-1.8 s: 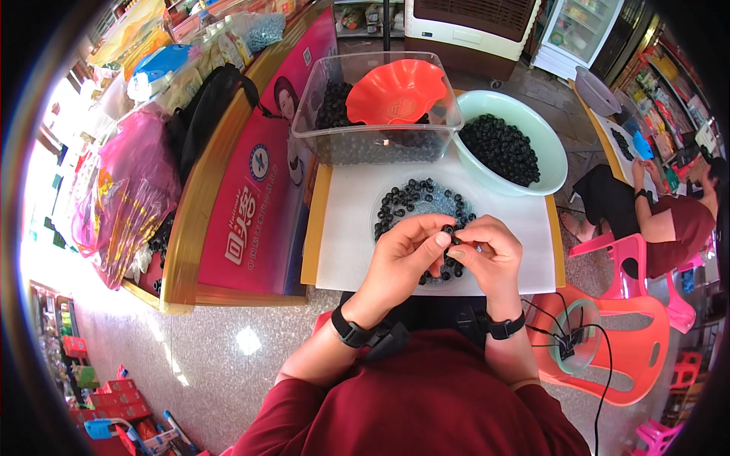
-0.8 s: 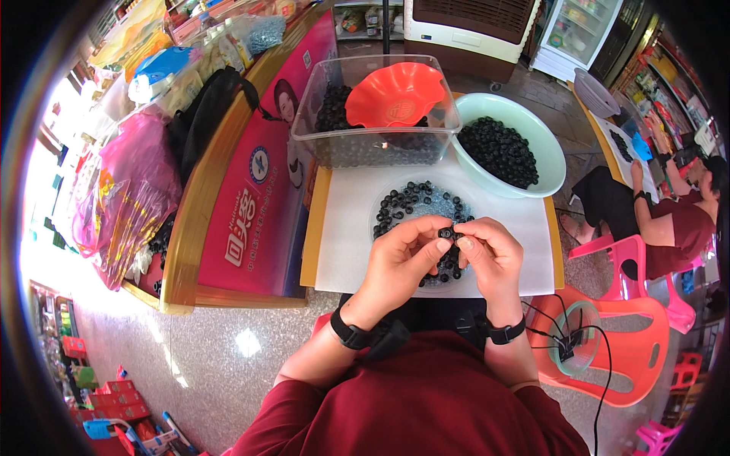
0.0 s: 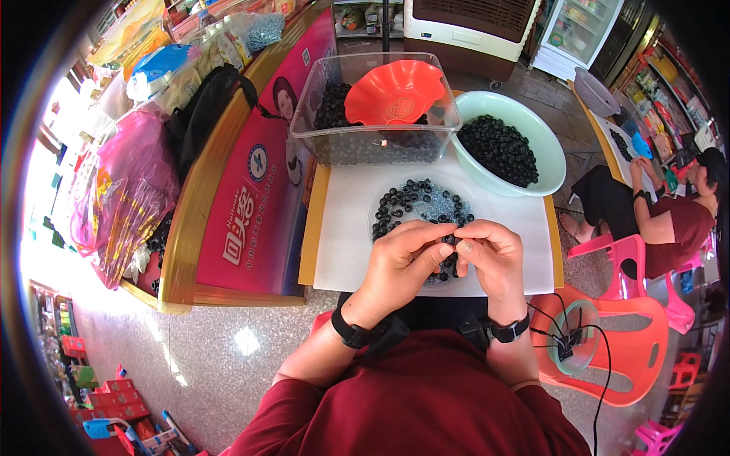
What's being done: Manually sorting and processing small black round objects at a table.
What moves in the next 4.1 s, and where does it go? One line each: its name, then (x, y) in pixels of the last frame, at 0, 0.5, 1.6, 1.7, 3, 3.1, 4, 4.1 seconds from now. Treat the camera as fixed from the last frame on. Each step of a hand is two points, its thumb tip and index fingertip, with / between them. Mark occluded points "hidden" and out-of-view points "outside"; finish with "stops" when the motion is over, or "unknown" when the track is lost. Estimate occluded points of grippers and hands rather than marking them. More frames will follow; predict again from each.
small black bead: (451, 241) (454, 266) (400, 200) (401, 201) hidden hidden hidden hidden
left hand: (447, 249)/(454, 226) (451, 273)/(462, 254) (391, 205)/(396, 190) (394, 205)/(398, 191) (430, 222)/(430, 228) (430, 219)/(431, 226) (414, 241)/(421, 236) (414, 240)/(420, 235)
right hand: (461, 244)/(458, 233) (460, 268)/(448, 261) (426, 202)/(423, 199) (422, 199)/(421, 197) (434, 233)/(437, 227) (434, 231)/(433, 222) (471, 203)/(462, 196) (472, 203)/(462, 195)

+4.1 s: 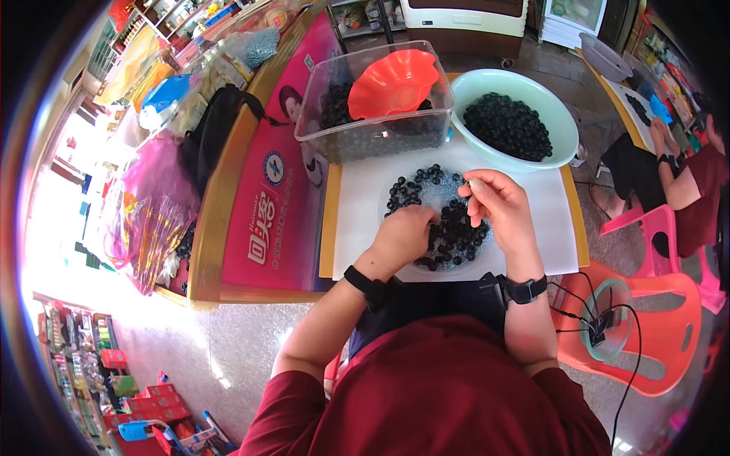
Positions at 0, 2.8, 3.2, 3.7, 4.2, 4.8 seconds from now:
left hand: (427, 226)/(433, 221) (422, 224)/(431, 211) (432, 234)/(432, 219) (421, 228)/(420, 212) (422, 227)/(425, 209) (432, 237)/(436, 222)
right hand: (474, 182)/(465, 176) (446, 226)/(442, 215) (438, 229)/(436, 227) (464, 221)/(463, 215) (443, 231)/(448, 230) (439, 229)/(438, 227)

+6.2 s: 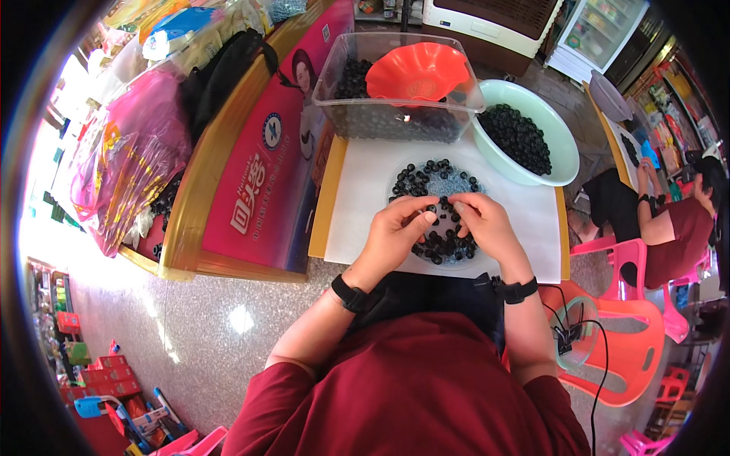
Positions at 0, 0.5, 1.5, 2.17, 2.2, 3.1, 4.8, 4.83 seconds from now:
small black bead: (431, 209) (455, 231) (458, 255) (460, 238) (460, 238) (462, 253) (467, 263) (467, 262)
left hand: (432, 217)/(437, 202) (452, 240)/(459, 221) (457, 265)/(470, 247) (456, 250)/(462, 228) (457, 250)/(462, 228) (456, 262)/(467, 240) (466, 269)/(480, 250) (463, 268)/(477, 250)
right hand: (458, 209)/(453, 202) (467, 239)/(468, 226) (465, 257)/(459, 245) (465, 245)/(468, 231) (465, 246)/(468, 231) (469, 263)/(472, 252) (471, 260)/(459, 255) (468, 259)/(457, 255)

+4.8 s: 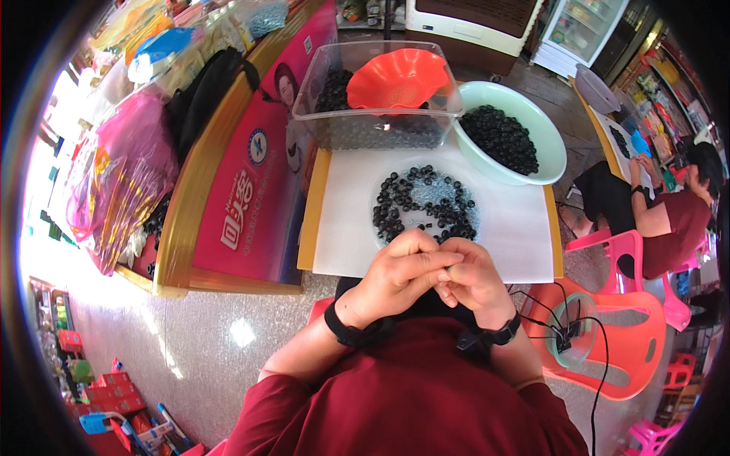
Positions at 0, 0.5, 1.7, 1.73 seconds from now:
small black bead: (449, 267) hidden (440, 240) (439, 241)
left hand: (446, 274)/(458, 255) (436, 252)/(443, 235) (443, 253)/(439, 218) (442, 252)/(438, 218)
right hand: (450, 264)/(440, 261) (445, 244)/(429, 243) (456, 237)/(434, 229) (455, 238)/(433, 230)

